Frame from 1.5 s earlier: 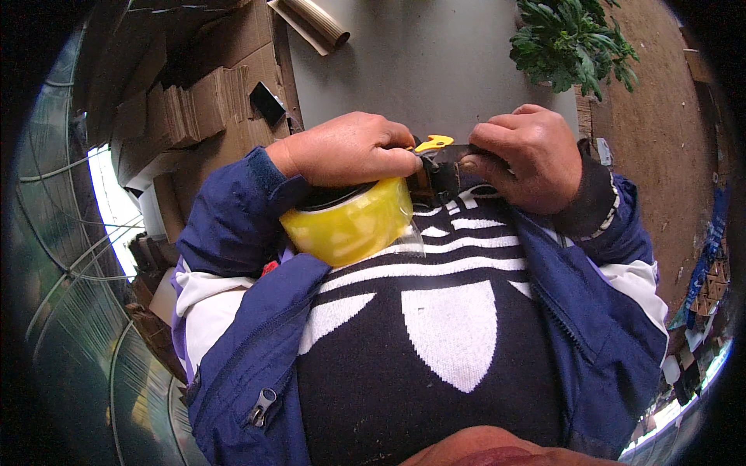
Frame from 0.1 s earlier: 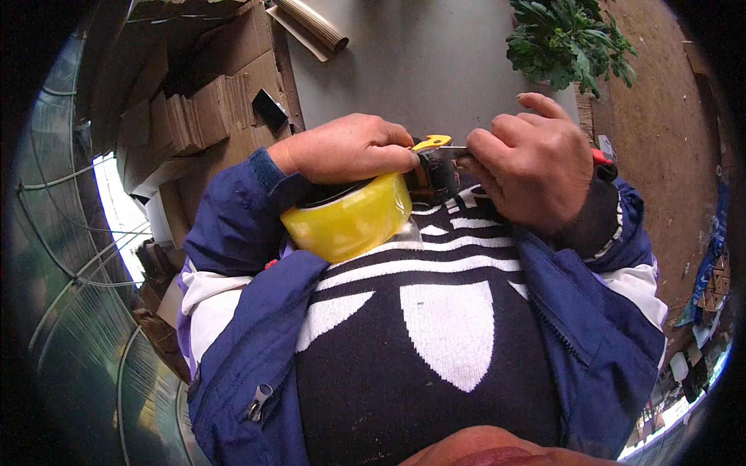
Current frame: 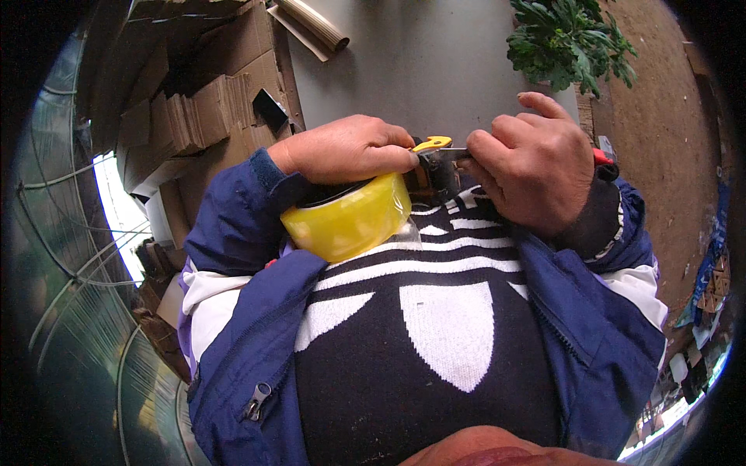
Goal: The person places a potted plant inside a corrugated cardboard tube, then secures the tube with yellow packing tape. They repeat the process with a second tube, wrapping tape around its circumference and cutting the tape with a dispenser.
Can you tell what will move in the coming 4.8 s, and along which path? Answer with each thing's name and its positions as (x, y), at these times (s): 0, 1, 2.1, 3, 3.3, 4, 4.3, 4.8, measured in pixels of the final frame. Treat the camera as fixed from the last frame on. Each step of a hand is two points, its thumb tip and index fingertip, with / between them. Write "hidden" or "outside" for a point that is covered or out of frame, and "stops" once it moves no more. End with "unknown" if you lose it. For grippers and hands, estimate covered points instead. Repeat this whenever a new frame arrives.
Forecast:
tape dispenser with yellow tape roll: (362, 207) (363, 204) (366, 200) (371, 194) (372, 197) stops
red and black utility knife: (530, 158) (526, 148) (504, 157) (517, 138) (518, 141) (525, 152) (530, 149) (535, 157)
left hand: (413, 159)/(407, 157) (412, 143)/(407, 153) (416, 136)/(404, 156) (425, 139)/(413, 157) (427, 140)/(415, 162) (431, 143)/(418, 163) unknown
right hand: (480, 158)/(491, 152) (477, 155)/(487, 147) (453, 173)/(460, 141) (455, 146)/(479, 138) (458, 147)/(483, 141) (465, 162)/(491, 154) (470, 154)/(496, 149) (476, 156)/(502, 152)

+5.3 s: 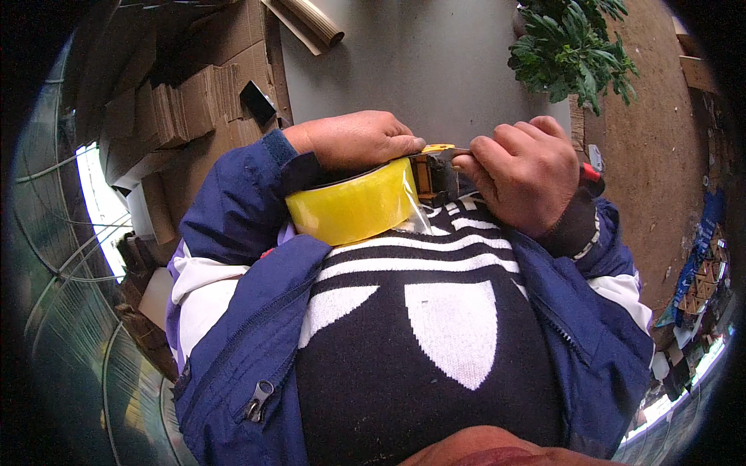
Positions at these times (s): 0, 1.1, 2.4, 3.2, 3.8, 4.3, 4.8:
red and black utility knife: (527, 165) (517, 145) (486, 170) (492, 170) (513, 161) (507, 177) (528, 148)
right hand: (466, 163)/(489, 161) (462, 152)/(483, 144) (453, 175)/(447, 155) (456, 176)/(453, 154) (468, 164)/(483, 140) (487, 172)/(481, 176) (501, 135)/(491, 122)

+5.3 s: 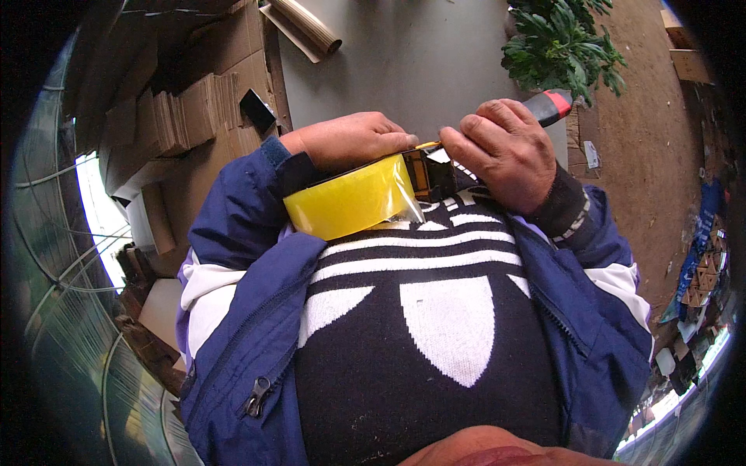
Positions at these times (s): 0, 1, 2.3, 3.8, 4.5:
red and black utility knife: (507, 127) (499, 146) (507, 121) (511, 116) (531, 126)
left hand: (419, 139)/(406, 164) (420, 137)/(405, 162) (427, 144)/(414, 150) (416, 142)/(417, 147) (415, 137)/(415, 143)
right hand: (464, 153)/(454, 136) (465, 143)/(453, 125) (476, 144)/(469, 137) (467, 144)/(445, 124) (475, 138)/(474, 123)

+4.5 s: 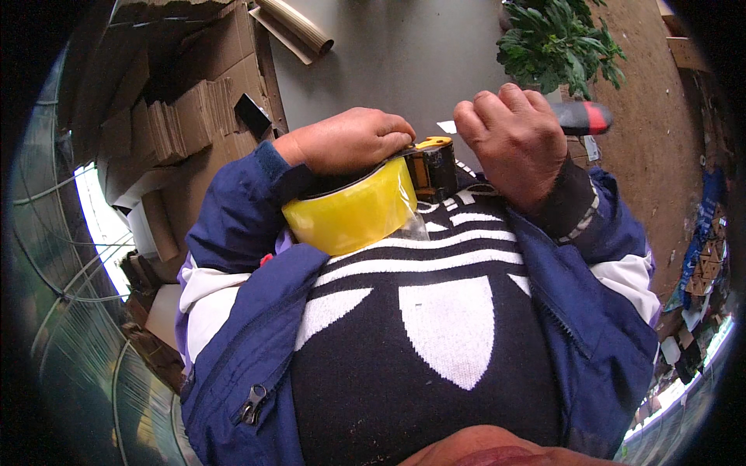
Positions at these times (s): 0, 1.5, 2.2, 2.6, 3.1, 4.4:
red and black utility knife: (527, 121) (487, 125) (502, 113) (488, 100) (489, 96) (514, 118)
right hand: (469, 136)/(468, 120) (440, 127)/(448, 120) (457, 138)/(451, 128) (443, 131)/(433, 120) (447, 127)/(422, 120) (468, 112)/(452, 94)

